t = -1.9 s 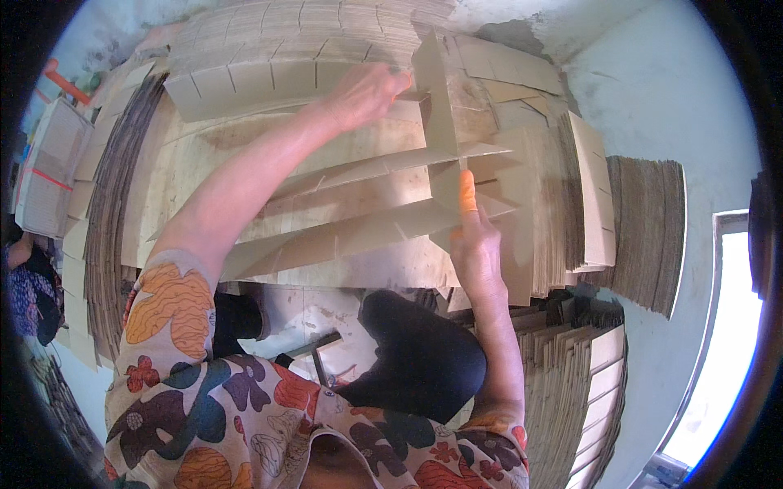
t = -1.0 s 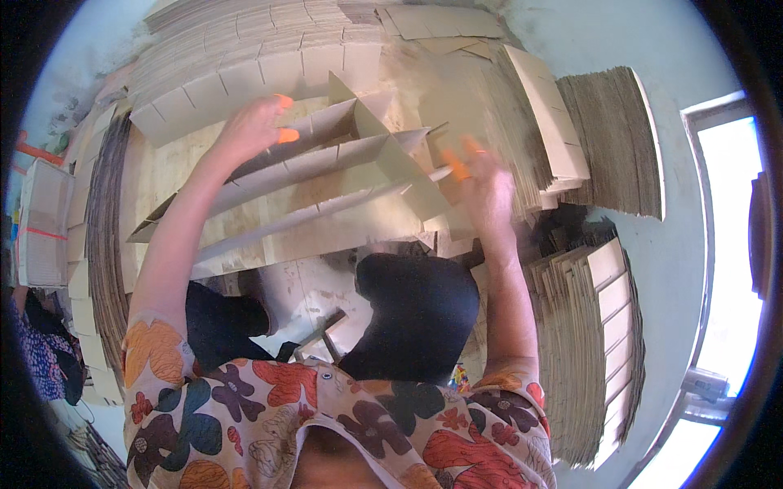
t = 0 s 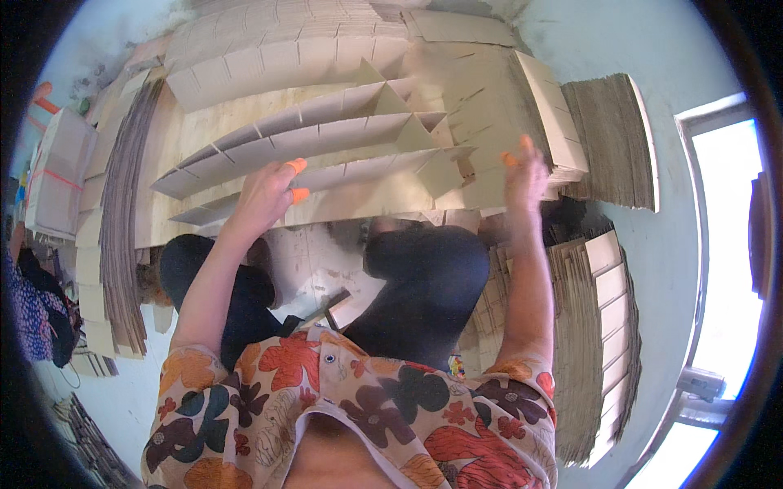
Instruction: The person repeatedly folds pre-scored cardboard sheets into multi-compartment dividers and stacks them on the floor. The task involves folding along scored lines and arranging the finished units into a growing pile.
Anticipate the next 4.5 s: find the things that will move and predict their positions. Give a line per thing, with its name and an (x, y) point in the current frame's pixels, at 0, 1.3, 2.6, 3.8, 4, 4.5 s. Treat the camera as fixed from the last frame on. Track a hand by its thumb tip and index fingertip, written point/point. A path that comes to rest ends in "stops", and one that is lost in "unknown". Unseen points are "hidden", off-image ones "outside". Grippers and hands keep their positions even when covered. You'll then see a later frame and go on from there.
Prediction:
cardboard divider grid: (324, 144) (292, 151) (291, 148) (288, 148) (288, 148) (271, 152)
short slotted cardboard sheet: (489, 122) (397, 102) (370, 123) (342, 101) stops
short slotted cardboard sheet: hidden hidden (430, 99) (445, 122) (455, 112) (344, 109)
left hand: (301, 192)/(300, 164) (350, 180)/(348, 162) (295, 96)/(294, 90) (262, 160)/(259, 141) (263, 163)/(257, 144) (306, 184)/(300, 170)
right hand: (508, 155)/(524, 137) (437, 123)/(445, 75) (402, 129)/(401, 121) (476, 128)/(480, 126) (493, 114)/(496, 113) (382, 108)/(385, 75)

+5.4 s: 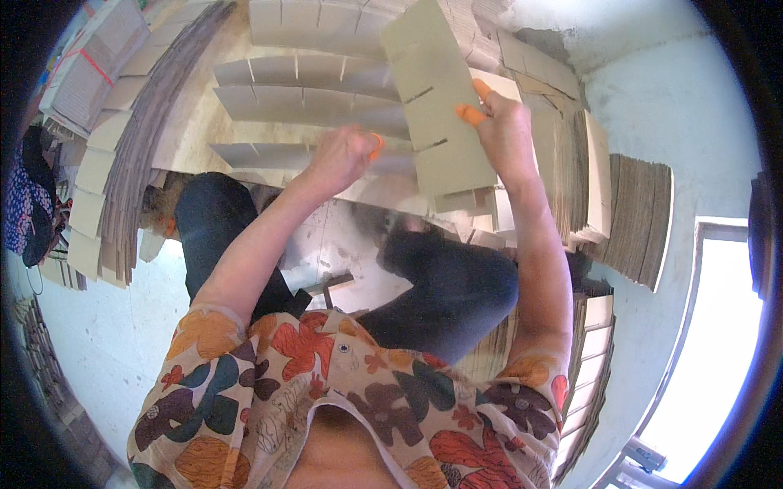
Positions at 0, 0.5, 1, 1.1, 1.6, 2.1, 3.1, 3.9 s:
cardboard divider grid: (336, 112) (342, 112) (349, 116) (349, 118) (369, 122) (369, 122) (369, 122) (337, 102)
short slotted cardboard sheet: (438, 100) (413, 123) (404, 132) (404, 134) (400, 125) stops
short slotted cardboard sheet: hidden (507, 144) (507, 144) (507, 144) (509, 150) (531, 147) (456, 79) (368, 102)
short slotted cardboard sheet: hidden hidden hidden hidden hidden hidden (282, 117) (238, 115)
left hand: (374, 154)/(377, 146) (373, 155)/(376, 149) (374, 152)/(377, 145) (373, 153)/(376, 144) (360, 152)/(360, 131) (355, 150)/(353, 130) (235, 119)/(234, 117) (349, 145)/(344, 147)
right hand: (463, 113)/(474, 88) (420, 129)/(428, 116) (413, 140)/(416, 129) (418, 140)/(421, 129) (521, 171)/(530, 178) (561, 165)/(559, 170) (499, 107)/(506, 108) (413, 90)/(425, 78)

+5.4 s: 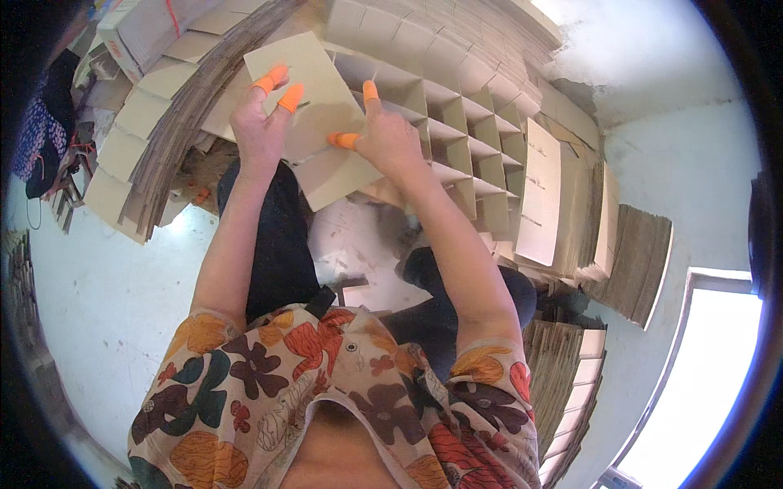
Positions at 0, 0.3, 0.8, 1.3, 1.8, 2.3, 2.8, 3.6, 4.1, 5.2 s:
cardboard divider grid: (434, 137) (434, 137) (368, 115) (371, 117) (430, 119) (406, 133) (405, 137) (405, 137) (423, 143) (420, 111)
short slotted cardboard sheet: (316, 120) (415, 81) (413, 102) (406, 101) (382, 112) (379, 124) (379, 124) (379, 124) hidden hidden
short slotted cardboard sheet: (540, 192) (540, 192) (540, 192) (540, 192) (540, 192) (540, 192) (536, 190) (528, 118) (346, 76) (328, 91)
left hand: (298, 90)/(283, 70) (319, 111)/(310, 87) (350, 141)/(350, 137) (352, 139)/(356, 133) (350, 141)/(353, 137) (350, 141)/(358, 123) (343, 136)/(346, 109) (316, 127)/(310, 104) (324, 129)/(325, 120) (328, 128)/(330, 121)
right hand: (342, 135)/(377, 92) (430, 107)/(457, 72) (437, 126)/(454, 83) (421, 119)/(433, 84) (395, 134)/(397, 122) (461, 130)/(471, 122) (543, 205)/(551, 215) (555, 128)/(571, 114) (383, 66)/(392, 52) (352, 92)/(357, 81)

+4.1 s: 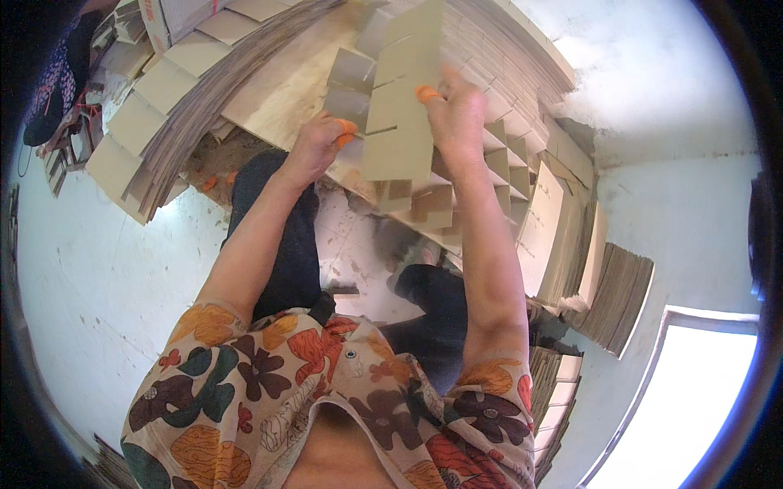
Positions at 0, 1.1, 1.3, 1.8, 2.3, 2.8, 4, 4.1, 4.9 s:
cardboard divider grid: (434, 165) (439, 135) (436, 137) (414, 150) (423, 154) (432, 184) (198, 28) (197, 33) (274, 5)
short slotted cardboard sheet: (404, 98) (370, 104) (367, 107) (366, 116) hidden hidden hidden hidden hidden
short slotted cardboard sheet: (541, 230) (541, 230) (541, 230) (541, 230) (541, 230) (525, 231) (569, 224) (564, 216) (533, 125)
left hand: (350, 139)/(353, 130) (354, 137)/(358, 131) (352, 139)/(356, 131) (344, 155)/(363, 121) (377, 134)/(421, 95) (393, 130)/(406, 125) (202, 46)/(197, 29) (216, 58)/(203, 40) (497, 104)/(494, 96)
right hand: (424, 91)/(435, 79) (384, 107)/(390, 98) (382, 111)/(383, 106) (413, 106)/(428, 106) (462, 138)/(475, 150) (534, 215)/(546, 217) (578, 237)/(572, 240) (578, 228)/(573, 226) (535, 177)/(555, 167)

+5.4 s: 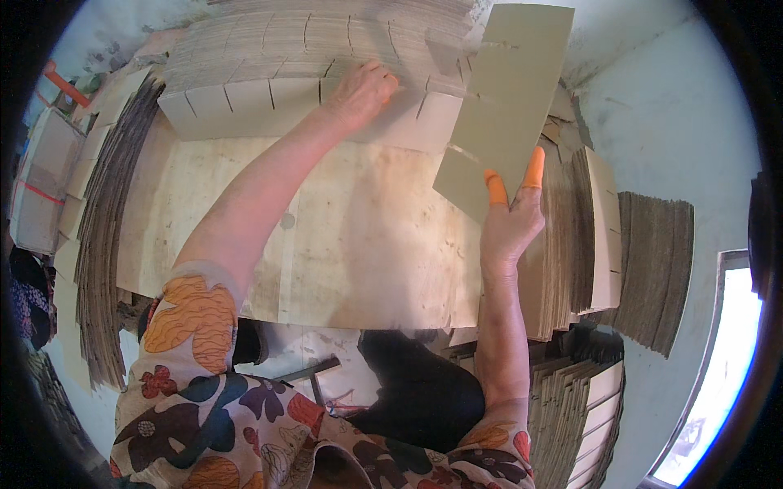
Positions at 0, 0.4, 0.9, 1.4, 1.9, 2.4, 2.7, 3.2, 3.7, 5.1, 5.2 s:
short slotted cardboard sheet: (504, 110) (482, 113) (473, 123) (473, 118) (457, 120) (455, 125) (454, 129) (451, 132) (447, 126) (438, 218) (443, 218)
long slotted cardboard strip: (306, 108) (313, 137) (306, 155) (350, 196) (345, 212) (350, 214) (348, 223) (346, 227) (345, 230) (344, 275) (350, 274)
long slotted cardboard strip: hidden hidden hidden (295, 106) (301, 112) (319, 141) (357, 158) (359, 160) (356, 163) (335, 220) (338, 219)
long slotted cardboard strip: hidden hidden hidden hidden hidden (300, 107) (300, 107) (291, 105) (284, 105) (284, 200) (290, 198)
left hand: (383, 96)/(386, 86) (384, 136)/(391, 133) (389, 156)/(394, 153) (398, 129)/(393, 103) (379, 100)/(383, 100) (414, 135)/(413, 130) (383, 93)/(382, 73) (379, 87)/(379, 79) (382, 81)/(381, 78) (382, 166)/(379, 152) (383, 167)/(381, 150)
right hand: (495, 178)/(542, 150) (482, 183)/(527, 148) (470, 186)/(507, 151) (460, 210)/(487, 166) (447, 211)/(481, 164) (454, 220)/(471, 167) (454, 227)/(475, 175) (447, 227)/(468, 185) (451, 232)/(474, 184) (475, 277)/(474, 237) (478, 277)/(477, 237)

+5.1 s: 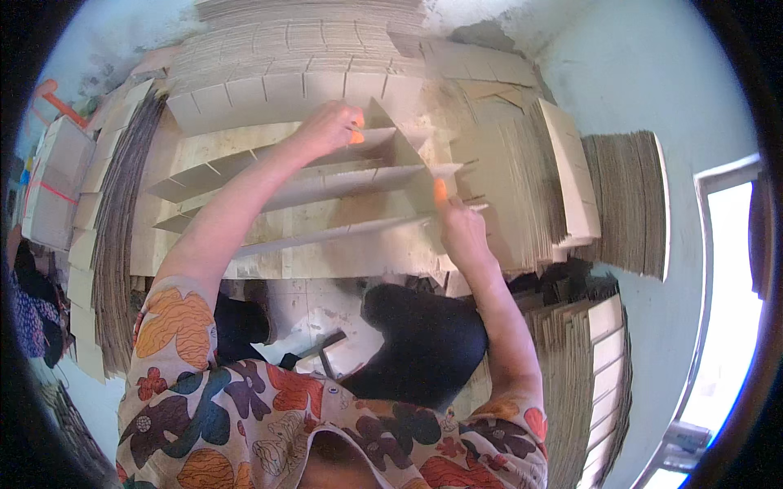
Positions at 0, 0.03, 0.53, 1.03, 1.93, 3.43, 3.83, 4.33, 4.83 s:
short slotted cardboard sheet: (410, 169) (414, 169) (422, 183) (422, 183) (422, 183) hidden hidden hidden hidden
long slotted cardboard strip: (336, 232) (341, 231) (332, 227) (332, 227) (327, 223) (310, 227) (307, 228) (297, 232) (292, 232)
long slotted cardboard strip: (324, 186) (327, 185) (273, 200) stops
short slotted cardboard sheet: hidden hidden (491, 189) (491, 185) (494, 185) (461, 171) (468, 172) (432, 152) (395, 158)
small bunch of slotted cardboard sheets: hidden hidden hidden hidden (492, 190) (414, 169) stops
left hand: (358, 135)/(354, 124) (359, 136)/(356, 123) (247, 166)/(247, 134) (246, 181)/(245, 150) (290, 239)/(291, 210) (294, 232)/(296, 221) (295, 234)/(297, 222) (325, 238)/(322, 210) (345, 228)/(345, 215)
right hand: (451, 217)/(443, 181) (455, 218)/(446, 181) (503, 222)/(526, 207) (510, 221)/(530, 209) (505, 217)/(516, 202) (501, 186)/(502, 186) (508, 188)/(510, 191) (490, 173)/(498, 157) (439, 176)/(445, 168)

